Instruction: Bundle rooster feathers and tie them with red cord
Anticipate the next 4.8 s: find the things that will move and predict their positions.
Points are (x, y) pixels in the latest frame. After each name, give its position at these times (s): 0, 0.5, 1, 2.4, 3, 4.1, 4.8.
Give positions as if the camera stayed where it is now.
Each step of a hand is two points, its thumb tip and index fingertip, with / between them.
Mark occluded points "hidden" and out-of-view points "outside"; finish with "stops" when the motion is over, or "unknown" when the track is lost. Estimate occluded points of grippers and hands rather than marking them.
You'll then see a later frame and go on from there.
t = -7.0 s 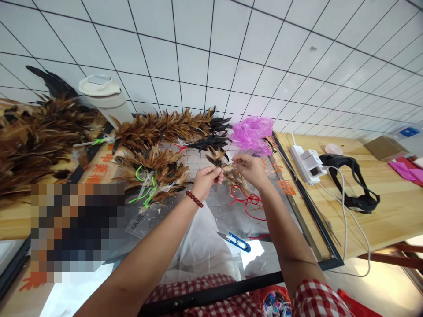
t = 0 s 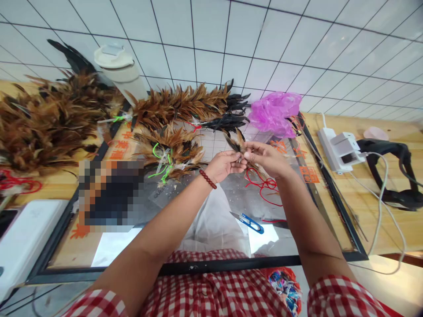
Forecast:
small bunch of brown rooster feathers: (238, 144) (238, 143) (239, 145) (236, 142) (239, 144) (245, 150) (213, 129)
left hand: (243, 154)/(242, 157) (240, 152)/(241, 153) (242, 155)/(243, 160) (237, 153)/(240, 152) (242, 157)/(242, 159) (247, 159)/(245, 162) (222, 138)/(222, 139)
right hand: (243, 156)/(241, 148) (238, 160)/(242, 137) (245, 156)/(241, 157) (241, 158)/(241, 134) (241, 164)/(238, 158) (242, 151)/(241, 150) (244, 145)/(243, 147)

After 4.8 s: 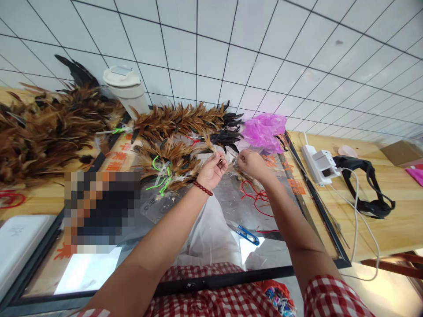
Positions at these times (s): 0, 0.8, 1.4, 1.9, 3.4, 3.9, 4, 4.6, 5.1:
small bunch of brown rooster feathers: (213, 145) (223, 147) (229, 153) (228, 152) (226, 149) (232, 157) (228, 149) (227, 150) (230, 151)
left hand: (220, 153)/(221, 154) (231, 159)/(231, 160) (237, 163)/(236, 165) (236, 162)/(235, 165) (232, 158)/(231, 162) (240, 166)/(237, 172) (234, 160)/(233, 165) (228, 161)/(228, 166) (235, 162)/(234, 167)
right hand: (240, 159)/(238, 161) (241, 165)/(243, 165) (241, 166)/(241, 165) (237, 165)/(238, 167) (240, 168)/(242, 169) (235, 162)/(237, 165) (238, 161)/(236, 162) (239, 166)/(237, 164) (237, 162)/(235, 162)

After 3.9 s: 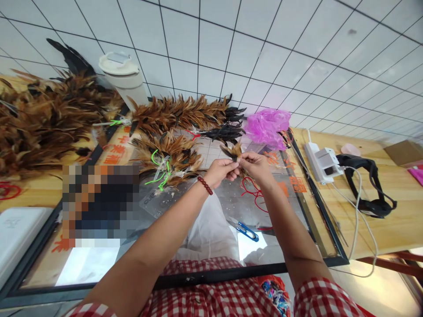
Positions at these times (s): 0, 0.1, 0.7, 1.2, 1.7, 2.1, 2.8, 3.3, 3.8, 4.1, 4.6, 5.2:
small bunch of brown rooster feathers: (233, 152) (229, 144) (228, 146) (231, 147) (236, 151) (219, 140) (234, 149) (243, 155) (232, 149) (222, 145) (220, 143) (223, 145)
left hand: (241, 163)/(238, 168) (235, 156)/(233, 161) (228, 156)/(229, 161) (236, 158)/(235, 163) (241, 164)/(238, 171) (224, 149)/(224, 154) (239, 160)/(237, 166) (244, 166)/(243, 172) (236, 159)/(236, 162) (230, 155)/(230, 156) (227, 154)/(228, 155) (232, 156)/(231, 158)
right hand: (236, 158)/(238, 161) (239, 157)/(237, 157) (239, 162)/(238, 160) (238, 158)/(236, 158) (242, 158)/(238, 159) (237, 171)/(234, 173) (236, 157)/(239, 158) (237, 160)/(242, 165) (237, 165)/(238, 146) (252, 166)/(250, 166) (249, 166)/(248, 161) (251, 158)/(252, 159)

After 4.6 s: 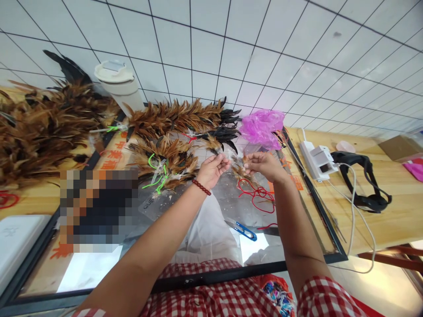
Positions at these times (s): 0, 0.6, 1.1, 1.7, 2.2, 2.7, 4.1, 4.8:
small bunch of brown rooster feathers: (215, 145) (218, 147) (226, 149) (221, 148) (214, 146) (223, 150) (226, 151) (228, 152)
left hand: (223, 155)/(224, 157) (228, 157)/(227, 159) (233, 161)/(231, 164) (230, 158)/(227, 161) (224, 153)/(223, 158) (232, 159)/(229, 164) stops
right hand: (245, 166)/(244, 162) (246, 159)/(248, 159) (233, 159)/(236, 159) (228, 168)/(228, 171) (235, 167)/(235, 166) (241, 163)/(240, 159) (251, 177)/(251, 180) (236, 159)/(236, 150)

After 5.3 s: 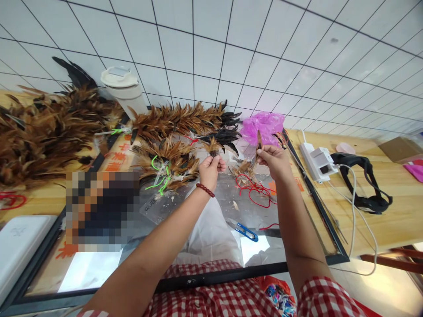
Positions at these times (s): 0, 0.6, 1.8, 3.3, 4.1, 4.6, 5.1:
small bunch of brown rooster feathers: (214, 148) (240, 164) (221, 147) (233, 155) (243, 161) (237, 160) (215, 146)
left hand: (220, 153)/(220, 159) (232, 170)/(236, 174) (225, 156)/(226, 161) (234, 164)/(233, 168) (242, 173)/(241, 178) (240, 171)/(237, 175) (222, 152)/(222, 157)
right hand: (256, 151)/(258, 153) (219, 145)/(212, 138) (256, 179)/(252, 179) (235, 167)/(236, 165) (237, 167)/(239, 170) (258, 150)/(256, 153) (232, 162)/(228, 164)

